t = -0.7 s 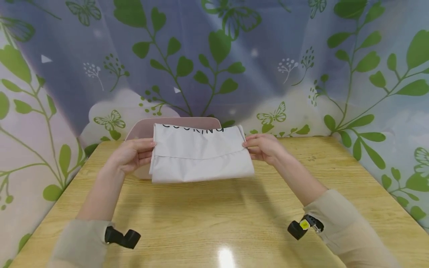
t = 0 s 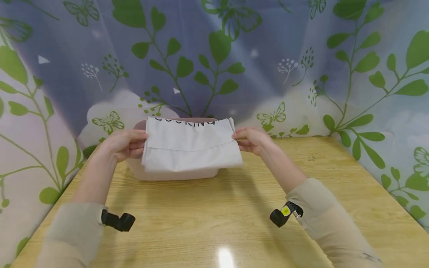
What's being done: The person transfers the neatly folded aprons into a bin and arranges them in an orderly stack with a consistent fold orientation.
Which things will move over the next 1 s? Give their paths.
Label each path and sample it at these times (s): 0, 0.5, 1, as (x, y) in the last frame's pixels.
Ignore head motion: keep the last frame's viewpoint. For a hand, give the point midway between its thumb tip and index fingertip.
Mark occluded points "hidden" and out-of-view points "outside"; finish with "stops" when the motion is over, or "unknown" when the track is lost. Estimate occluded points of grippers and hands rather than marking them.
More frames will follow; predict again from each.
folded white apron with black lettering: (191, 144) (182, 141) (174, 137)
left hand: (152, 135) (146, 131) (138, 125)
right hand: (232, 134) (223, 132) (215, 128)

